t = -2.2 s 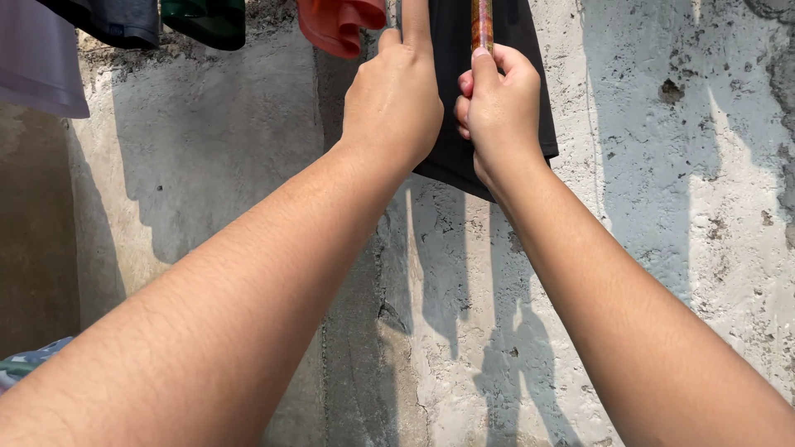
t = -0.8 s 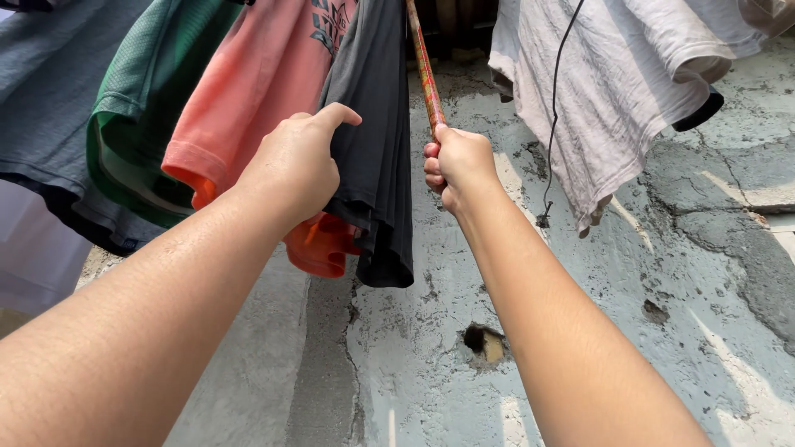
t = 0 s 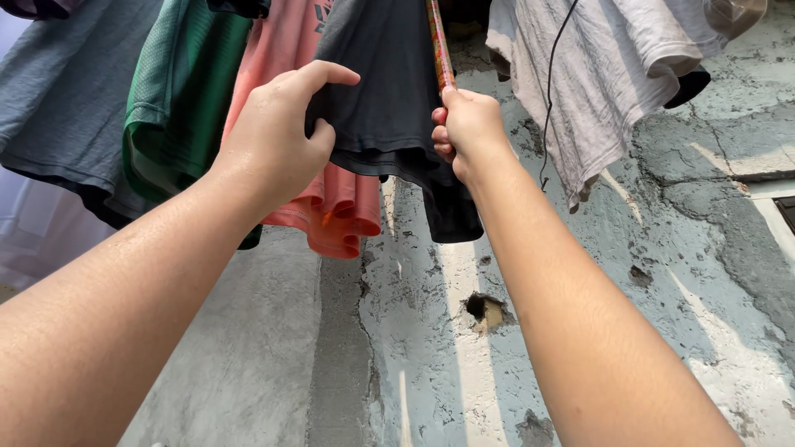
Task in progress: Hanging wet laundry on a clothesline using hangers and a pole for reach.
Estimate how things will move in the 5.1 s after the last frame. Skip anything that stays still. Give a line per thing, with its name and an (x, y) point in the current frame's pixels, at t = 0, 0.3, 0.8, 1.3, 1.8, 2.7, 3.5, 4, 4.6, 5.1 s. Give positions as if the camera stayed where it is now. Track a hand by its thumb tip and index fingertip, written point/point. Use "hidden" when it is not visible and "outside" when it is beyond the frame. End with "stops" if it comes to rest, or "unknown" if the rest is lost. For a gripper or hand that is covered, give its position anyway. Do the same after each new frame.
wooden pole with red wrapping: (441, 50) (497, 53) (561, 56) (546, 291) outside hidden hidden hidden hidden hidden
dark grey shirt: (391, 106) (436, 91) (532, 73) (532, 73) (532, 73) hidden hidden hidden hidden hidden
left hand: (320, 127)/(350, 81) (365, 123)/(380, 61) (445, 180)/(423, 79) (477, 137)/(451, 174) (454, 344)/(471, 394) unknown
right hand: (450, 85)/(445, 104) (499, 98)/(493, 119) (543, 126)/(530, 149) outside outside unknown

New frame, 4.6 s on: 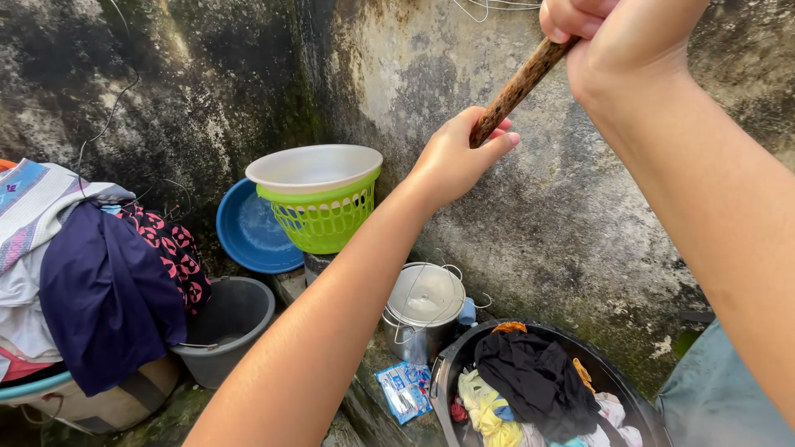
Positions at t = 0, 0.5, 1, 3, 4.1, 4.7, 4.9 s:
wooden pole with red wrapping: (484, 128) (445, 119) (441, 163) (426, 251) stops
black leggings: (534, 379) (534, 379) (534, 379) outside outside outside outside
blue garment: hidden hidden hidden (530, 399) (515, 401) (515, 391) (518, 390)
mustard yellow garment: (581, 374) (581, 374) (581, 374) (581, 374) (581, 374) (581, 374) (586, 400)
left hand: (516, 142)/(504, 135) (450, 129)/(449, 135) (435, 168)/(441, 173) outside/(521, 416) outside/(471, 413) (495, 443)/(493, 436) outside/(509, 444)
right hand: outside/(632, 17) (472, 4)/(474, 55) (437, 102)/(437, 118) outside outside outside outside

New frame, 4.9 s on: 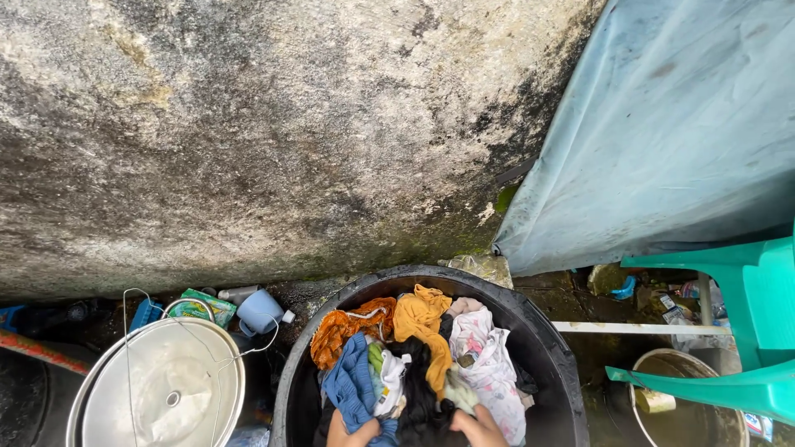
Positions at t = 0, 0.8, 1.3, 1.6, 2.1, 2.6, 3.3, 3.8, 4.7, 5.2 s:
black leggings: (419, 410) (379, 433) (376, 442) outside outside (466, 411) outside outside outside outside
blue garment: (353, 385) (350, 374) outside outside outside outside outside outside outside hidden
mustard yellow garment: (424, 325) (429, 366) (429, 383) (444, 389) (449, 384) stops
pale green cloth: (460, 395) (435, 427) (443, 441) outside (471, 445) stops
left hand: (377, 422)/(381, 389) (362, 397)/(338, 369) (367, 428)/(357, 410) (306, 410)/(322, 418) (389, 391)/(431, 385) (354, 354)/(357, 359) (464, 438)/outside outside outside outside
right hand: (455, 427)/(452, 416) (471, 429)/(485, 430) (444, 437)/(447, 388) (482, 425)/(496, 391) outside/(386, 414) outside/(519, 406) outside outside outside outside

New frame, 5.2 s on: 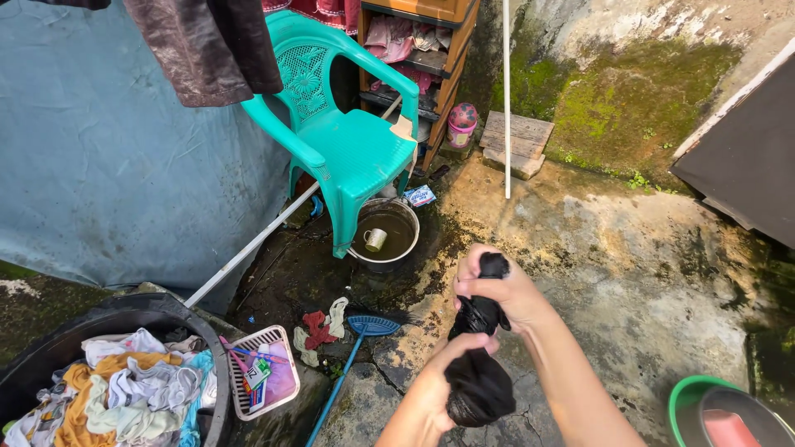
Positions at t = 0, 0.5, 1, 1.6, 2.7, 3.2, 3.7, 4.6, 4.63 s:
black leggings: (478, 335) (439, 345) (462, 293) (476, 338) (471, 270) (451, 267) (466, 256) (504, 280) (502, 284)
left hand: (477, 334)/(490, 329) (413, 322)/(441, 311) (416, 262)/(421, 251) (494, 412)/(493, 401) (487, 177)/(472, 195) (438, 73)/(433, 104) (306, 63)/(322, 86) (499, 211)/(503, 216) (492, 200)/(496, 212)
right hand: (465, 286)/(477, 277) (415, 278)/(423, 278) (550, 271)/(526, 285) (431, 277)/(446, 295) (498, 265)/(513, 253) (469, 286)/(455, 287) (517, 281)/(522, 280) (599, 203)/(593, 221) (602, 203)/(595, 224)

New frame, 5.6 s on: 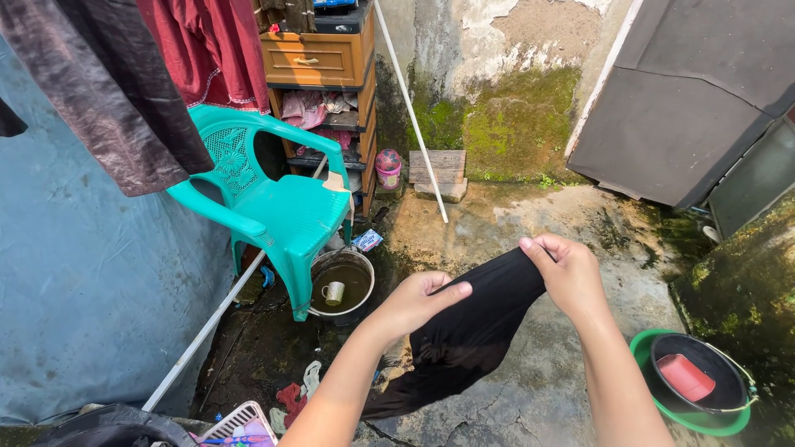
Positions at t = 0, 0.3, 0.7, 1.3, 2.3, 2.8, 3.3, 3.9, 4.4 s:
black leggings: (470, 325) (462, 285) (513, 306) (493, 322) (422, 375) outside hidden hidden hidden
left hand: (462, 284)/(457, 294) (420, 265)/(409, 247) (436, 341)/(410, 325) (446, 310)/(462, 287) (340, 363)/(332, 352) outside unknown
right hand: (520, 246)/(523, 258) (537, 214)/(530, 223) (619, 144)/(610, 154) (556, 282)/(545, 261) (441, 295)/(442, 295) outside unknown

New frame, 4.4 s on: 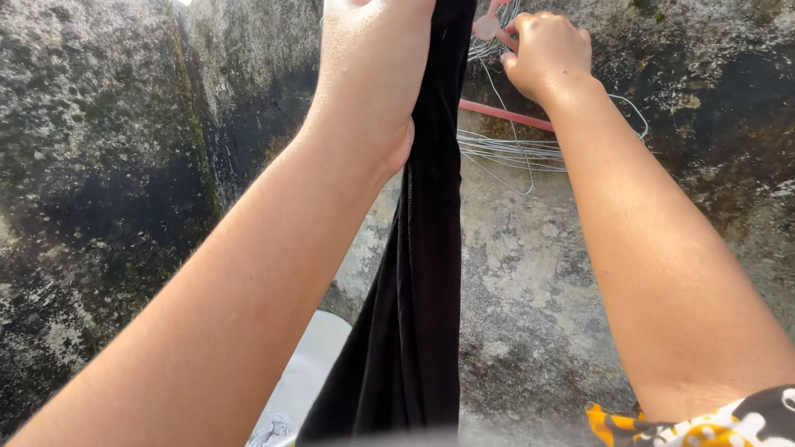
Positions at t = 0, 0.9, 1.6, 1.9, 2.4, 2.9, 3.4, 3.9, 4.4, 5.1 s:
black leggings: (416, 248) (408, 218) (396, 230) (389, 235) (371, 277) (481, 299) (475, 300) (360, 369) (361, 402) outside
pink plastic hanger: (494, 68) (538, 63) (540, 74) (523, 60) (534, 61) (539, 70) (585, 68) (588, 132) (754, 365) outside
left hand: outside (415, 10)/(417, 6) (409, 52)/(410, 70) (400, 55)/(404, 70) (395, 99)/(393, 158) (523, 148)/(527, 134) (518, 147)/(502, 141) (393, 228)/(391, 209) (453, 174)/(443, 204) outside
right hand: (509, 55)/(514, 29) outside/(583, 28) outside/(590, 15) (553, 2)/(552, 25) outside/(560, 4) outside/(565, 15) outside/(619, 23) (664, 116)/(604, 143) outside outside

